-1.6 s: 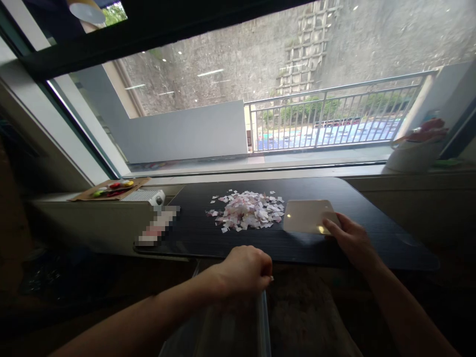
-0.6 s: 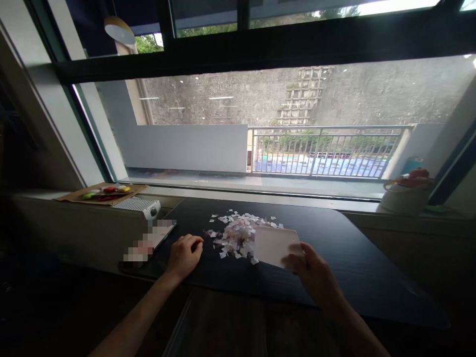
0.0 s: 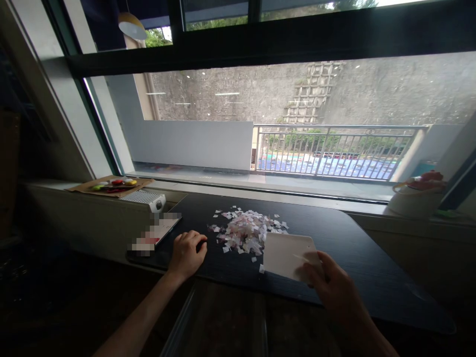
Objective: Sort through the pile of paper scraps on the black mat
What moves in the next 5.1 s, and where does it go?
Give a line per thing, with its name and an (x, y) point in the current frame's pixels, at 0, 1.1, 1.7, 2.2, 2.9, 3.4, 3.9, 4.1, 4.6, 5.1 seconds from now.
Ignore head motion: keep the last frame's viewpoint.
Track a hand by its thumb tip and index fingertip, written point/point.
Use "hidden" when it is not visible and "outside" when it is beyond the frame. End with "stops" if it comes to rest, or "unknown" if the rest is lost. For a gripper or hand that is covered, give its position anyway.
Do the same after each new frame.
white plastic scraper: (289, 256) (323, 272) (323, 279) (279, 250) (264, 260) (262, 263) (280, 249) (278, 256) (272, 267) (274, 268)
white paper scrap: (262, 269) (298, 290) hidden hidden hidden hidden hidden hidden hidden hidden
right hand: (302, 261)/(301, 256) (346, 278)/(341, 273) (346, 284)/(340, 280) (293, 256)/(293, 253) (276, 263)/(277, 258) (280, 263)/(279, 258) (293, 257)/(293, 252) (291, 260)/(291, 255) (289, 271)/(287, 265) (290, 277)/(289, 269)

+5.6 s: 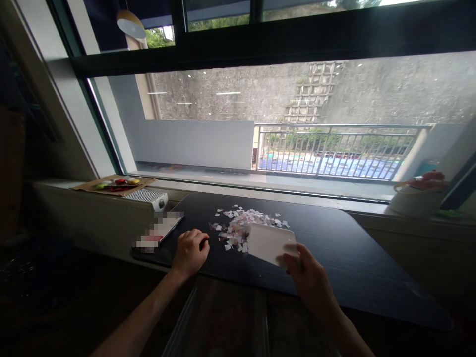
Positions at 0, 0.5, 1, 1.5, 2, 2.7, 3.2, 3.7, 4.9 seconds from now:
white plastic scraper: (272, 245) (275, 249) (274, 253) (270, 260) (274, 259) (271, 258) (268, 249) (270, 258) (263, 258)
translucent scrap: hidden (241, 262) (238, 267) (236, 269) (239, 266) (237, 268) (237, 268) (235, 272) (234, 274)
right hand: (286, 252)/(286, 246) (288, 257)/(286, 252) (287, 261)/(285, 256) (287, 264)/(285, 259) (287, 265)/(285, 259) (283, 262)/(281, 258) (278, 255)/(279, 252) (284, 261)/(283, 256) (274, 260)/(275, 256)

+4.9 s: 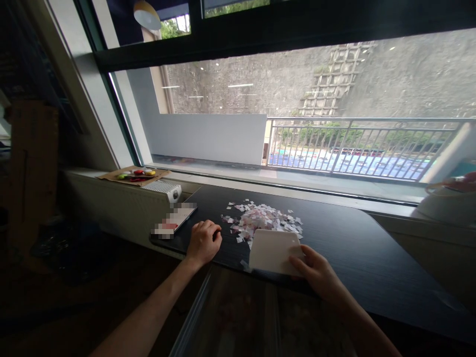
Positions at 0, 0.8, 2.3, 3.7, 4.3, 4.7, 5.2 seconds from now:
white plastic scraper: (275, 253) (266, 252) (272, 241) (273, 232) (310, 249) (299, 246) (326, 252)
small bunch of white paper scraps: hidden hidden hidden (287, 257) (289, 262) (287, 263) (303, 269)
right hand: (287, 255)/(288, 252) (278, 253)/(279, 251) (289, 248)/(286, 245) (289, 239)/(284, 236) (330, 256)/(325, 253) (323, 256)/(316, 252) (347, 265)/(342, 260)

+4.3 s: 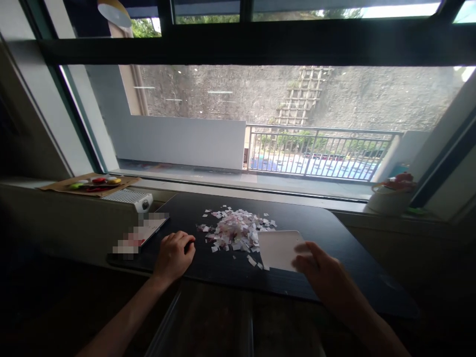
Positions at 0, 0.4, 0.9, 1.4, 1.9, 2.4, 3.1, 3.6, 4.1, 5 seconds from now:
white plastic scraper: (281, 250) (271, 248) (294, 251) (288, 253) (301, 264) (294, 258) (303, 256) (295, 253) (316, 259) (304, 267)
small bunch of white paper scraps: (262, 266) (260, 266) (274, 270) (270, 274) (276, 280) (289, 281) (286, 277) (285, 275) (285, 275) (279, 283)
left hand: (191, 242)/(194, 241) (192, 241)/(194, 241) (192, 241)/(193, 240) (192, 241)/(193, 240) (191, 241)/(193, 240) (191, 241)/(193, 240) (240, 287)/(251, 275) (214, 248)/(219, 240) (205, 238)/(206, 231) (206, 239)/(207, 233)
right hand: (298, 255)/(294, 252) (291, 256)/(286, 252) (311, 261)/(308, 257) (308, 261)/(304, 258) (320, 270)/(315, 271) (314, 268)/(309, 265) (322, 263)/(318, 262) (312, 258)/(309, 255) (331, 268)/(329, 263) (322, 274)/(319, 271)

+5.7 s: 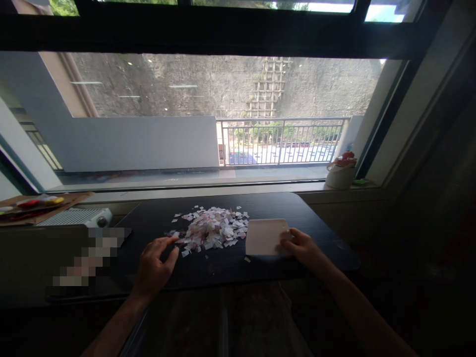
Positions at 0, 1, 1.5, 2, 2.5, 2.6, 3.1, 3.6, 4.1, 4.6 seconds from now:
white plastic scraper: (267, 238) (267, 251) (256, 246) (230, 254) (233, 253) (234, 239) (227, 248) (217, 263) (259, 222) (267, 234)
right hand: (277, 240)/(279, 238) (279, 252)/(278, 247) (267, 248)/(268, 247) (241, 255)/(244, 253) (243, 250)/(246, 250) (241, 244)/(245, 243) (236, 250)/(240, 249) (227, 262)/(231, 260) (267, 229)/(269, 227) (278, 238)/(279, 237)

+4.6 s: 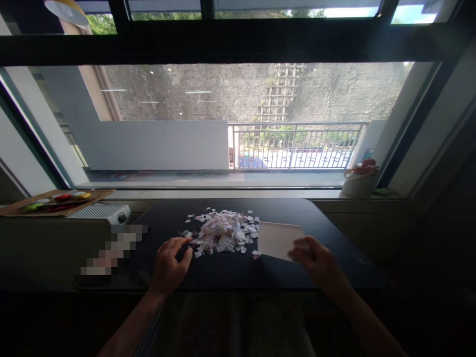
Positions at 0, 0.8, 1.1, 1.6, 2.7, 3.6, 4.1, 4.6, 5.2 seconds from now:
pinkish paper scrap: (256, 254) (257, 257) (258, 257) (260, 258) (263, 257) (252, 263) stops
left hand: (189, 247)/(192, 240) (190, 247)/(192, 240) (190, 248)/(192, 241) (191, 248)/(193, 241) (245, 277)/(253, 267) (195, 247)/(197, 240) stops
right hand: (293, 246)/(293, 245) (296, 249)/(295, 251) (299, 250)/(299, 249) (295, 250)/(293, 250) (306, 250)/(305, 250) (294, 251)/(291, 250) (296, 254)/(294, 253) (296, 250)/(294, 250) (287, 244)/(284, 242)

